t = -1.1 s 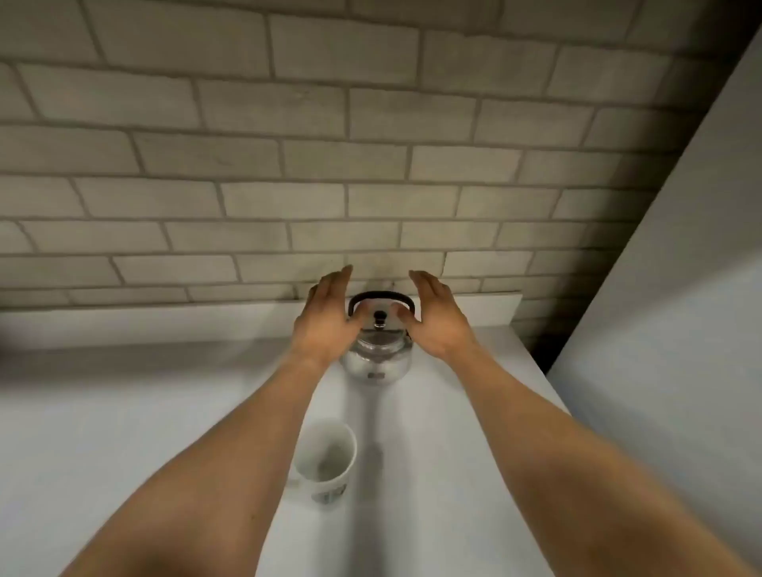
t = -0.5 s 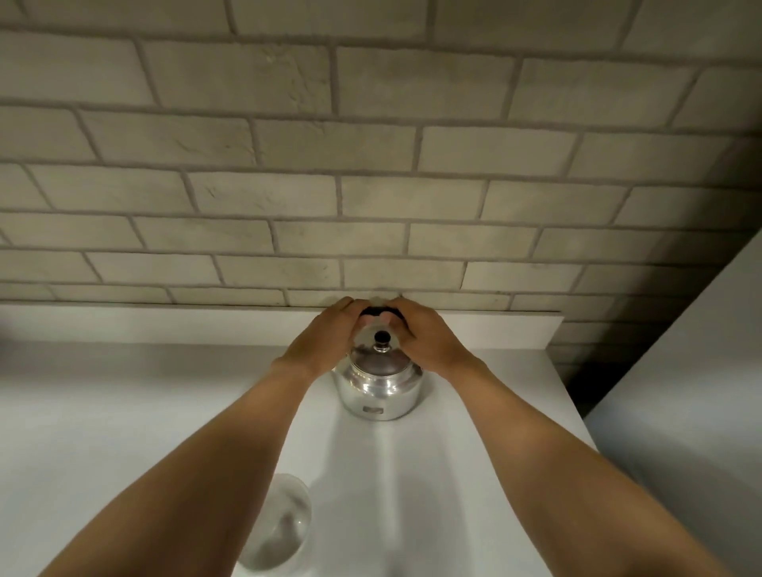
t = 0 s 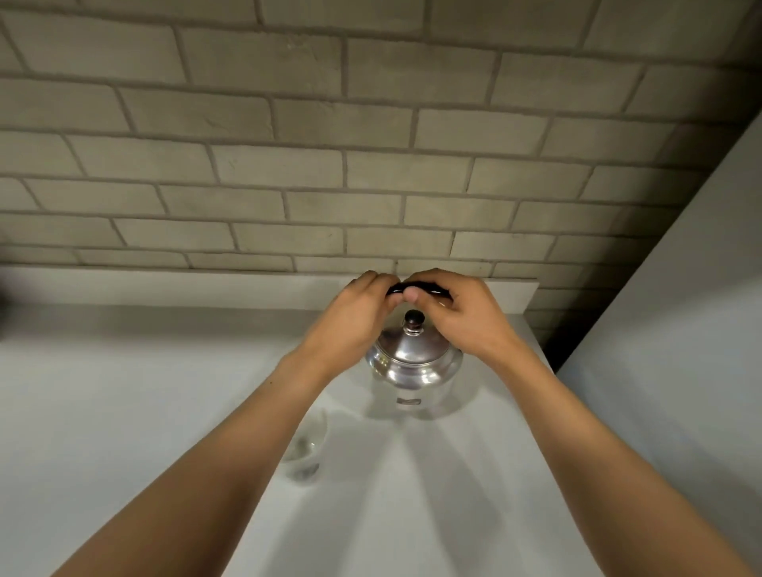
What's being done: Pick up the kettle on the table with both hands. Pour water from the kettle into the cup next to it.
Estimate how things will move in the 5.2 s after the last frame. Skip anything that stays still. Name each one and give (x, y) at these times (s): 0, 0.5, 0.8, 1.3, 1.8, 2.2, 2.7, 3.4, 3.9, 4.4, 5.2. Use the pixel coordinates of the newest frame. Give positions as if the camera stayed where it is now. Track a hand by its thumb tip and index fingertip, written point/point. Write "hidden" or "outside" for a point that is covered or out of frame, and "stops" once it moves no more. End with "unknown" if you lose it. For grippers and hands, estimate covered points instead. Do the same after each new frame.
silver metal kettle with black handle: (413, 359) (439, 452) (442, 468) (431, 452) (419, 423) (418, 418) (431, 416) (444, 416) (445, 405) (443, 404) (438, 404)
left hand: (397, 293)/(395, 289) (436, 478)/(426, 422) (448, 502)/(426, 434) (429, 470)/(404, 413) (413, 438)/(383, 388) (409, 433)/(378, 385) (413, 425)/(384, 375) (418, 428)/(386, 379) (416, 418)/(383, 370) (412, 417)/(379, 371) (408, 418)/(378, 370)
right hand: (410, 289)/(402, 284) (433, 372)/(425, 371) (431, 388)/(424, 384) (397, 368)/(394, 358) (348, 355)/(351, 344) (322, 364)/(329, 356) (313, 362)/(322, 350) (309, 364)/(323, 351) (306, 357)/(324, 348) (300, 360)/(324, 351) (292, 363)/(318, 349)

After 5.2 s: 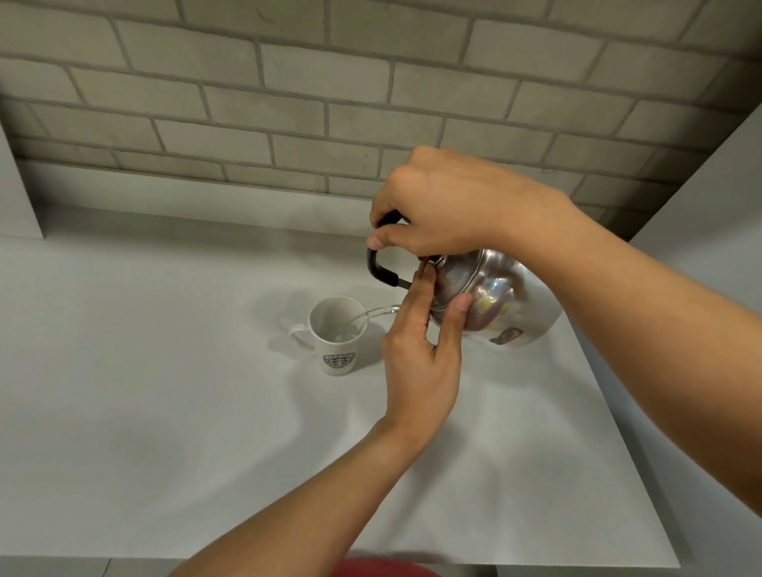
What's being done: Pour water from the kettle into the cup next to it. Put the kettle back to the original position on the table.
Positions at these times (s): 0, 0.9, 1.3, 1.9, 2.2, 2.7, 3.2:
silver metal kettle with black handle: (485, 284) (465, 308) (462, 324) (446, 280) (419, 243) (409, 242) (406, 242)
left hand: (459, 292)/(428, 260) (457, 319)/(434, 277) (424, 273)/(411, 243) (418, 224)/(427, 210) (390, 196)/(401, 187) (386, 202)/(393, 194) (386, 207)/(390, 195)
right hand: (361, 239)/(378, 234) (393, 236)/(395, 230) (468, 247)/(464, 237) (480, 229)/(469, 212) (461, 204)/(450, 209) (447, 212)/(437, 214) (447, 222)/(434, 202)

